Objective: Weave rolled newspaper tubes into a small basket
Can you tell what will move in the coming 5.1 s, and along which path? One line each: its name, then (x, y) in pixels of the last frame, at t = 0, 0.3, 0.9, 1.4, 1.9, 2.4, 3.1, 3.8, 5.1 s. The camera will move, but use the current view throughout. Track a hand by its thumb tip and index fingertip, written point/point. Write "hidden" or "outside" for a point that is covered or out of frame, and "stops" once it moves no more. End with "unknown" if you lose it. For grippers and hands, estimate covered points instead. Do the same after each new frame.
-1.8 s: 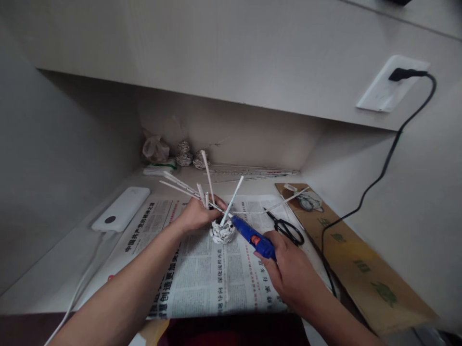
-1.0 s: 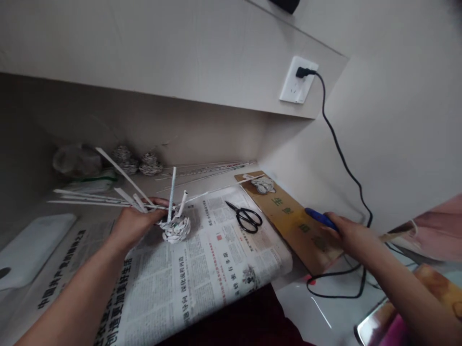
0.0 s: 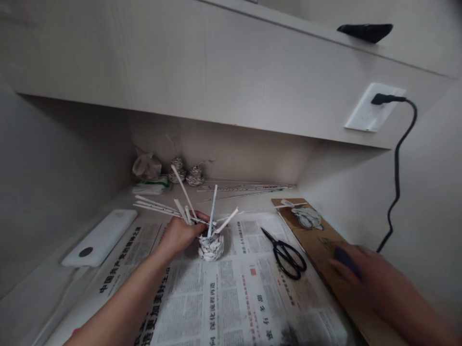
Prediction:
small woven newspaper basket: (212, 246) (209, 245) (207, 245) (205, 239) (202, 232) (196, 227) (191, 215) (192, 218) (191, 223)
rolled newspaper tube: hidden hidden hidden hidden hidden (254, 188) (250, 179) (250, 181) (256, 201)
left hand: (206, 224)/(209, 221) (205, 224)/(208, 221) (204, 226)/(205, 222) (199, 221)/(201, 218) (195, 215)/(196, 211) (188, 211)/(188, 208) (178, 203)/(179, 200) (178, 205)/(178, 202) (181, 210)/(186, 205)

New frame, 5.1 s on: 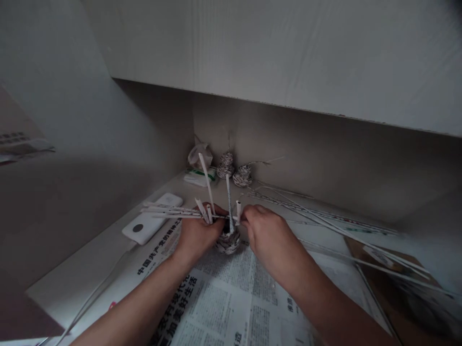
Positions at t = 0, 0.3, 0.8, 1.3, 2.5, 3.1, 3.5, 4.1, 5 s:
rolled newspaper tube: (339, 255) (339, 254) (339, 255) (339, 254) (341, 255) (342, 254) (351, 245) (343, 252) (343, 232)
right hand: (252, 222)/(243, 226) (248, 225)/(237, 222) (242, 224)/(236, 226) (239, 223)/(236, 227) (239, 222)/(235, 226) (238, 220)/(242, 218) (255, 215)/(254, 218) (247, 218)/(246, 220) (265, 207)/(262, 206)

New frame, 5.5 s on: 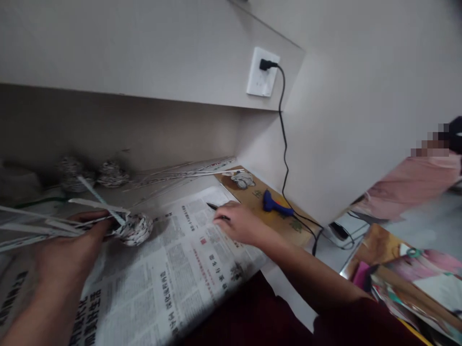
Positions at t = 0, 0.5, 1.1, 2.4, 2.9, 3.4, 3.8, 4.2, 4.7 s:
small woven newspaper basket: hidden hidden (144, 234) (143, 237) (144, 235) (158, 246) stops
blue hot glue gun: (274, 204) (270, 202) (268, 202) (268, 215) (266, 216) (242, 214) (229, 214) (228, 215) (225, 216)
right hand: (215, 221)/(217, 223) (282, 210)/(279, 204) (295, 228)/(296, 215) (283, 251)/(277, 247) (281, 246)/(262, 242) (245, 239)/(232, 246) (227, 238)/(220, 248) (226, 238)/(226, 249) (227, 239)/(219, 246)

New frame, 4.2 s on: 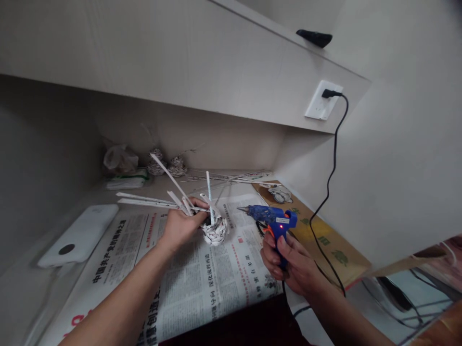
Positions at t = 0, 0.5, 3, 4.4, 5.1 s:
blue hot glue gun: (274, 219) (274, 219) (321, 236) (316, 235) (316, 235)
right hand: (278, 236)/(274, 248) (279, 237)/(269, 243) (326, 243)/(322, 230) unknown

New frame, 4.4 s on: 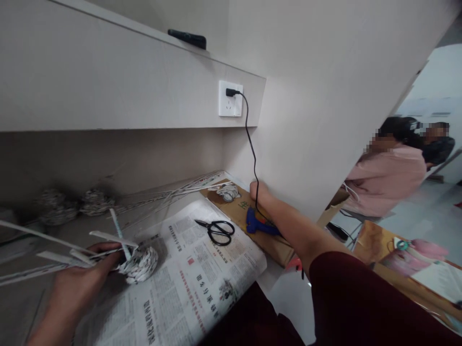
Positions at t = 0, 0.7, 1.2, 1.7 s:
long translucent glue stick: hidden (277, 195) (302, 222) (310, 310)

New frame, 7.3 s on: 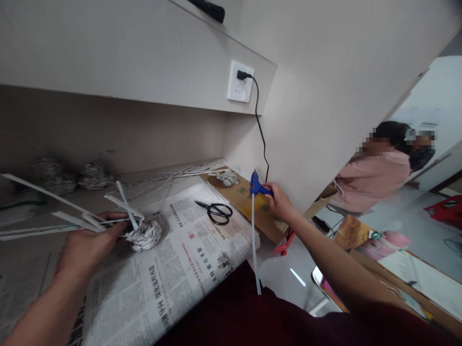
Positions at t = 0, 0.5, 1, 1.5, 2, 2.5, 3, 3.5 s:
blue hot glue gun: (258, 186) (259, 187) (259, 187) (244, 169) (233, 166) (232, 173) (217, 170) (205, 185)
long translucent glue stick: (254, 244) (254, 245) (255, 244) (266, 213) (239, 238) (223, 243) (269, 171) (277, 220)
right hand: (267, 195)/(263, 185) (268, 196)/(264, 188) (267, 195)/(264, 187) (251, 178)/(251, 171) (242, 179)/(242, 169) (240, 185)/(240, 174) (221, 182)/(218, 180) (204, 204)/(206, 203)

